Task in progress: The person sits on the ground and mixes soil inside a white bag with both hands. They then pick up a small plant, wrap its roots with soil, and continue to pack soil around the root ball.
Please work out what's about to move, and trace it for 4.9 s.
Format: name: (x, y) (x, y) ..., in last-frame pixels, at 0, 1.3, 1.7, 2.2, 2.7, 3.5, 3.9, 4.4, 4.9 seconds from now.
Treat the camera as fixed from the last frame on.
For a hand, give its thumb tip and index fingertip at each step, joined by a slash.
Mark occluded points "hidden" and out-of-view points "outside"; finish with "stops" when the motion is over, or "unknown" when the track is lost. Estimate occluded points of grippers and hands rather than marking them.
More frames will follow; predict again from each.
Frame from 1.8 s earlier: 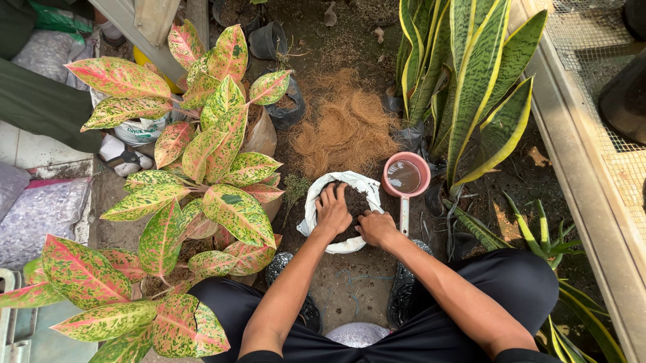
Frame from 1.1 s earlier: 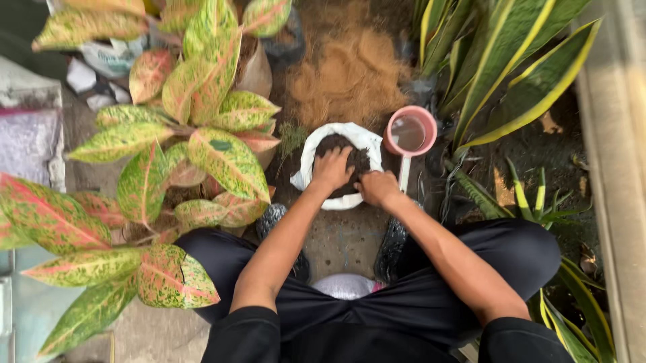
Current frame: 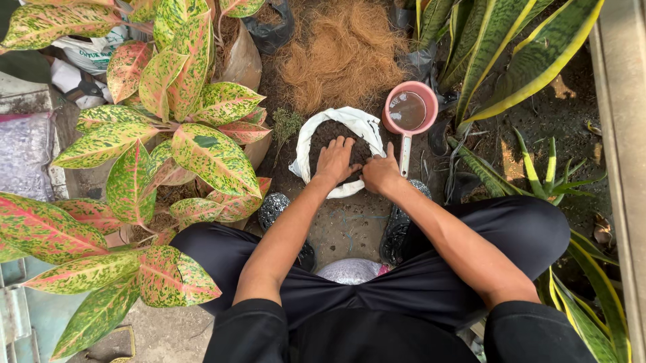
left hand: (357, 166)/(351, 139) (335, 159)/(337, 131) (349, 136)/(338, 121) (344, 151)/(338, 112) (338, 145)/(332, 136) (355, 171)/(361, 147) (362, 163)/(364, 134) (370, 152)/(363, 134) (363, 146)/(357, 137)
right hand: (363, 179)/(372, 174) (358, 176)/(370, 172) (356, 169)/(365, 167) (351, 152)/(344, 139) (370, 150)/(368, 151) (373, 152)/(383, 149) (381, 141)/(385, 143) stops

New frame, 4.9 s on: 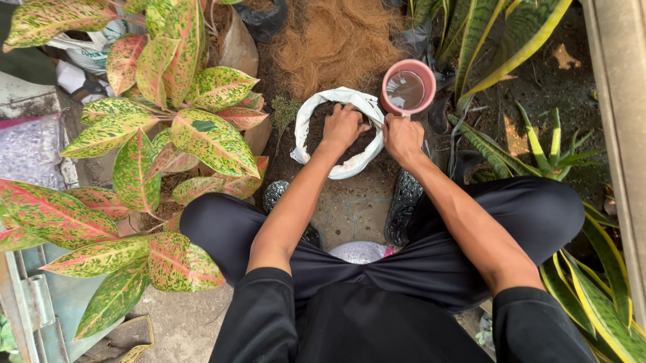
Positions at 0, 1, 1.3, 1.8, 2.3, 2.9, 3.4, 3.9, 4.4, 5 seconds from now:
left hand: (366, 131)/(360, 122) (352, 123)/(335, 108) (365, 134)/(356, 126) (351, 125)/(348, 115) (353, 116)/(345, 118) (339, 111)/(337, 116) (334, 114)/(337, 110) (332, 114)/(334, 112) (333, 131)/(325, 115) (342, 134)/(309, 134)
right hand: (384, 126)/(389, 126) (380, 127)/(384, 129) (377, 127)/(384, 128) (374, 125)/(382, 127) (371, 125)/(379, 123) (359, 130)/(364, 122) (358, 134)/(362, 127) (355, 139)/(358, 130) (351, 161)/(355, 145) (358, 163)/(358, 146)

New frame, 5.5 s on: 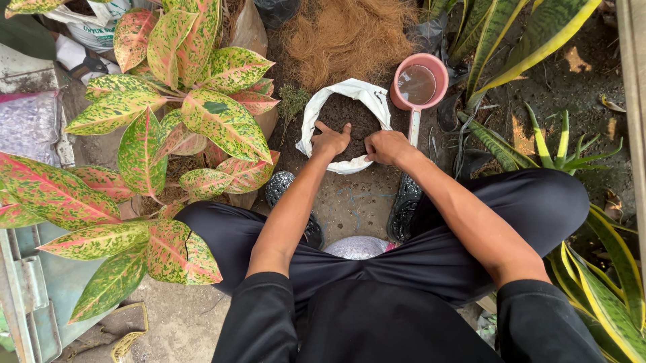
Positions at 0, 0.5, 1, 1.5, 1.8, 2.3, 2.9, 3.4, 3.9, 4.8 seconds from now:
left hand: (348, 126)/(313, 122) (349, 110)/(324, 102) (356, 138)/(341, 105) (340, 118)/(334, 105) (336, 110)/(334, 117) (342, 120)/(348, 92) (362, 149)/(356, 109) (361, 149)/(350, 111) (359, 147)/(345, 116) (358, 128)/(338, 121)

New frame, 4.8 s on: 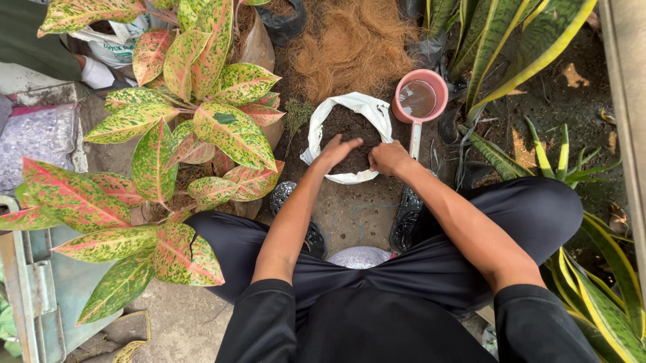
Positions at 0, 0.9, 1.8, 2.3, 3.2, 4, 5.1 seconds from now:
left hand: (360, 141)/(341, 136) (352, 132)/(336, 135) (347, 128)/(341, 136) (358, 127)/(340, 132) (367, 163)/(355, 124) (359, 162)/(357, 131) (364, 136)/(355, 130)
right hand: (373, 169)/(374, 168) (371, 168)/(375, 167) (371, 165)/(373, 166) (371, 166)/(373, 166) (369, 166)/(374, 166) (368, 180)/(374, 173) (363, 177)/(376, 171)

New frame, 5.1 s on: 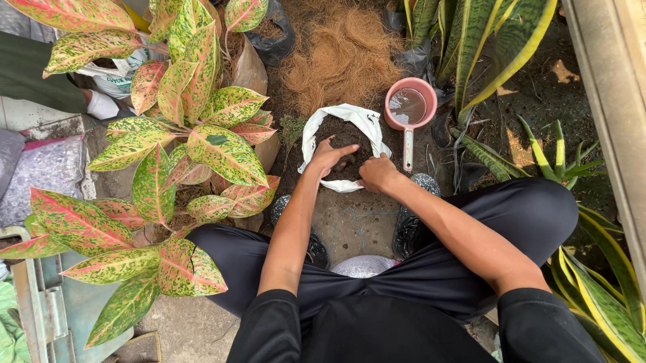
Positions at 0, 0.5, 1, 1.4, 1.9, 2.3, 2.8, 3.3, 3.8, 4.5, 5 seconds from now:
clump of dark soil: (345, 156) (347, 149) (348, 143) (347, 146) (337, 146) (351, 146) (346, 143) (339, 132) (343, 134) (343, 137) (335, 127)
left hand: (357, 146)/(349, 141) (353, 132)/(345, 147) (351, 146)/(352, 131) (348, 129)/(351, 137) (340, 121)/(340, 143) (355, 139)/(355, 141) (348, 154)/(344, 139) (347, 143)/(343, 126) (356, 146)/(353, 128) (342, 144)/(348, 127) (350, 144)/(345, 128)

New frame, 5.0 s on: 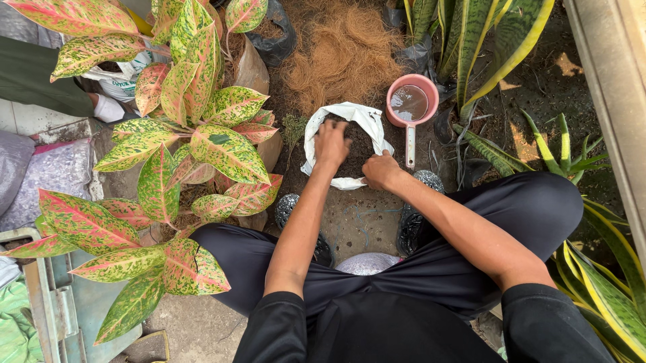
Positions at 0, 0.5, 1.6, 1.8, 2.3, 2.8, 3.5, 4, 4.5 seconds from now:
clump of dark soil: (336, 126) (355, 148) (364, 155) (352, 140) (348, 138) (360, 147) (342, 129) (342, 142) (346, 136)
left hand: (352, 143)/(346, 127) (366, 174)/(367, 136) (356, 163)/(366, 148) (352, 148)/(357, 135) (349, 146)/(349, 133) (361, 154)/(367, 143) (346, 135)/(342, 127) (359, 162)/(340, 129) (345, 144)/(347, 127)
right hand: (364, 185)/(375, 177) (372, 174)/(374, 176) (375, 179)/(375, 179) stops

